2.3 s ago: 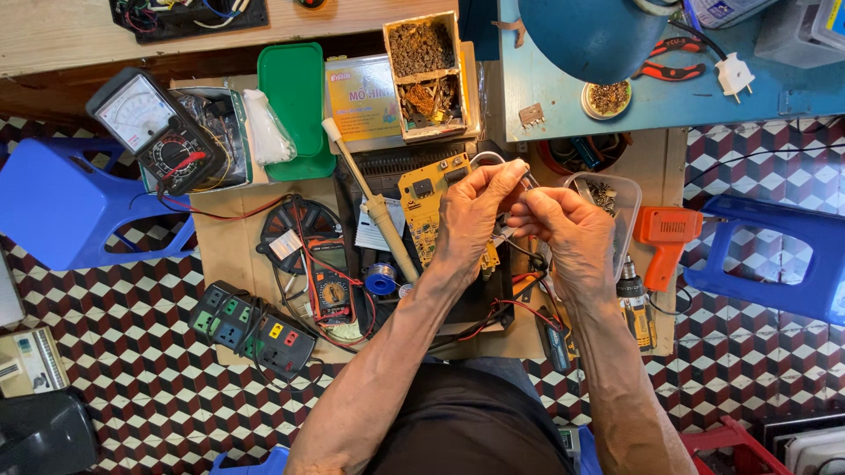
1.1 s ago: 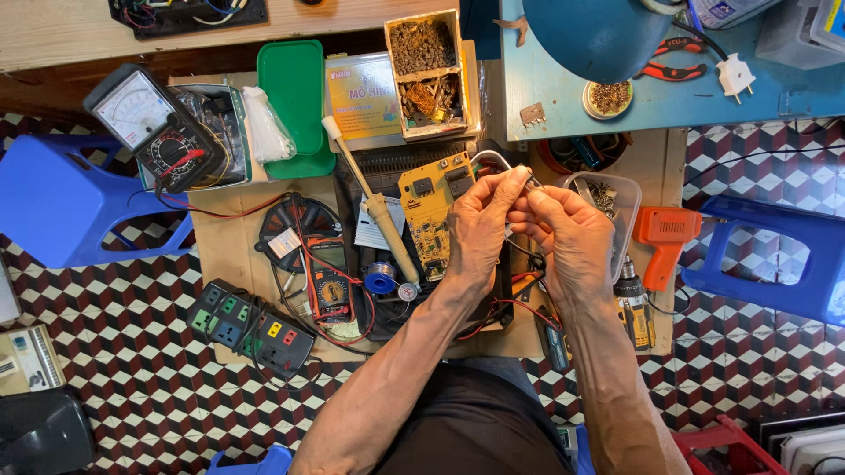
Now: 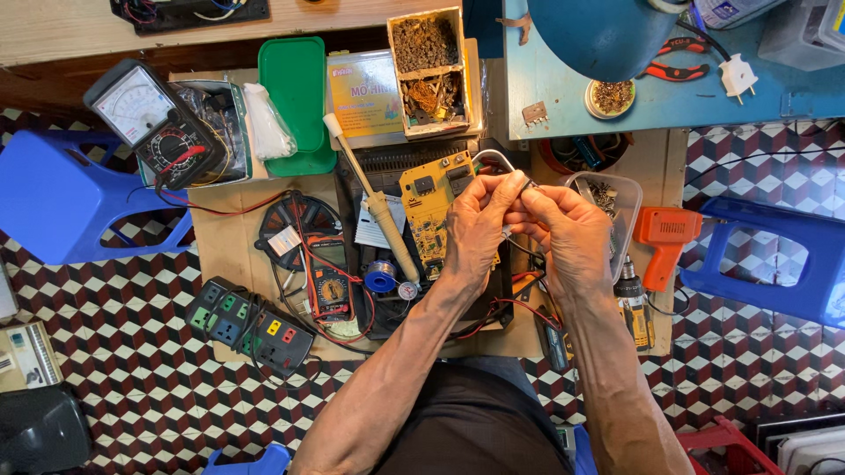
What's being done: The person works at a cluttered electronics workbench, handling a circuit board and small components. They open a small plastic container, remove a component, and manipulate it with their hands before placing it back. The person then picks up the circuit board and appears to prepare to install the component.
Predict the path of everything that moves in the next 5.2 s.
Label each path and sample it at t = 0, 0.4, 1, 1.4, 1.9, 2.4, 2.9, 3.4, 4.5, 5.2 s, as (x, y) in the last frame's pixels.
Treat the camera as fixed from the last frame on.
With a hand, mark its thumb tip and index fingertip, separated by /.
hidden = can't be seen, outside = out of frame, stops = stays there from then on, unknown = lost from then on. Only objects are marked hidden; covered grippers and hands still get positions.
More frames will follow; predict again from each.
small black transistor with metal tab: (528, 183) (525, 183) (525, 183) (525, 183) (518, 186) (522, 188) (522, 190) (524, 193) (501, 200) (477, 271)
left hand: (514, 178)/(519, 185) (508, 177)/(515, 183) (509, 179)/(515, 184) (509, 179)/(518, 184) (498, 182)/(508, 186) (507, 184)/(515, 188) (508, 188)/(517, 190) (510, 189)/(518, 192) (483, 199)/(487, 184) (461, 274)/(470, 264)
right hand: (534, 192)/(527, 189) (542, 192)/(529, 190) (534, 191)/(525, 190) (535, 190)/(526, 189) (542, 190)/(526, 190) (542, 187)/(534, 188) (540, 188)/(534, 191) (538, 189)/(536, 192) (526, 201)/(513, 196) (490, 277)/(482, 275)

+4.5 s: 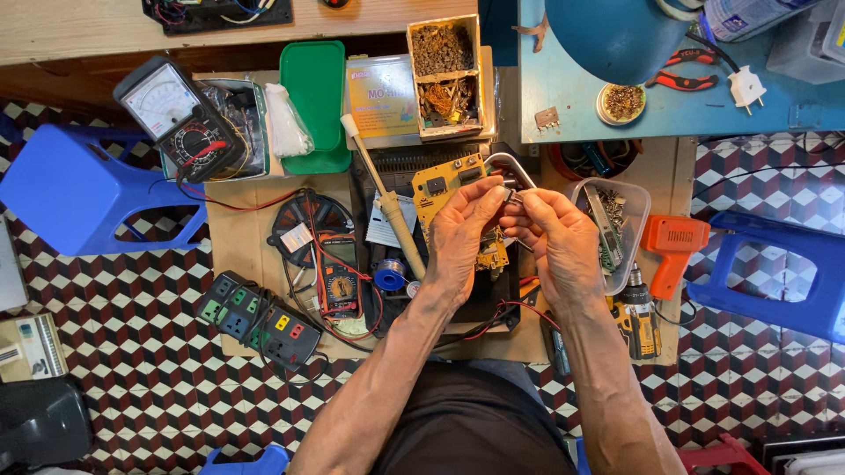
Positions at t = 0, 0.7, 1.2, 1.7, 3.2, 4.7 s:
yellow circuit board: (441, 201) (441, 201) (441, 201) (473, 216) (556, 191) (539, 159)
small black transistor with metal tab: (511, 197) (486, 267) (470, 260) (430, 186) (493, 150) (466, 131)
left hand: (494, 195)/(497, 181) (470, 268)/(479, 261) (451, 253)/(460, 248) (424, 184)/(430, 181) (482, 149)/(491, 146) (448, 126)/(455, 126)
right hand: (535, 198)/(523, 194) (498, 272)/(490, 271) (474, 278)/(476, 264) (520, 278)/(517, 275) (610, 229)/(602, 218) (597, 210)/(593, 193)

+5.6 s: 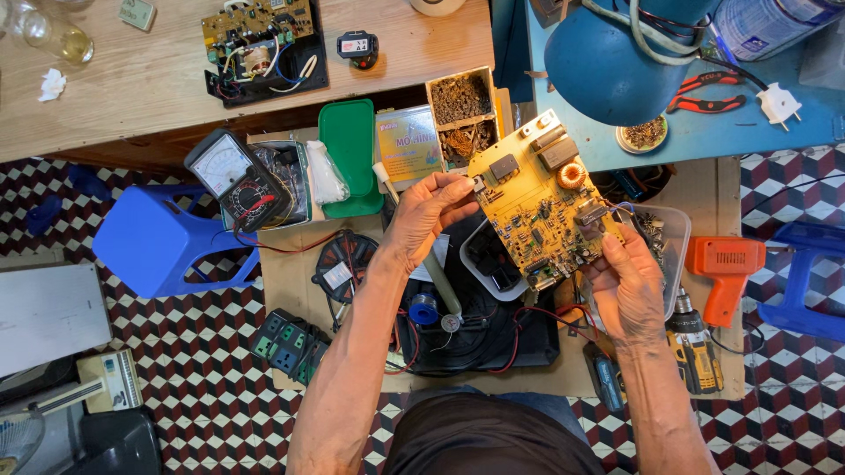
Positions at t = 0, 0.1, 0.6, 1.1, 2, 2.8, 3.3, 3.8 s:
yellow circuit board: (541, 201) (541, 199) (533, 201) (532, 208) (531, 210) (514, 219) stops
small black transistor with metal tab: (478, 183) (478, 184) (470, 189) (468, 198) (466, 199) (442, 208) (456, 210) (459, 212)
left hand: (461, 183)/(464, 180) (461, 184)/(464, 181) (454, 189)/(458, 187) (453, 202)/(453, 198) (463, 212)/(460, 192) (441, 221)/(436, 205) (455, 223)/(449, 204) (456, 225)/(451, 207)
right hand: (612, 240)/(608, 223) (612, 240)/(607, 224) (608, 239)/(603, 223) (605, 242)/(599, 225) (602, 245)/(594, 227) (588, 249)/(579, 234) stops

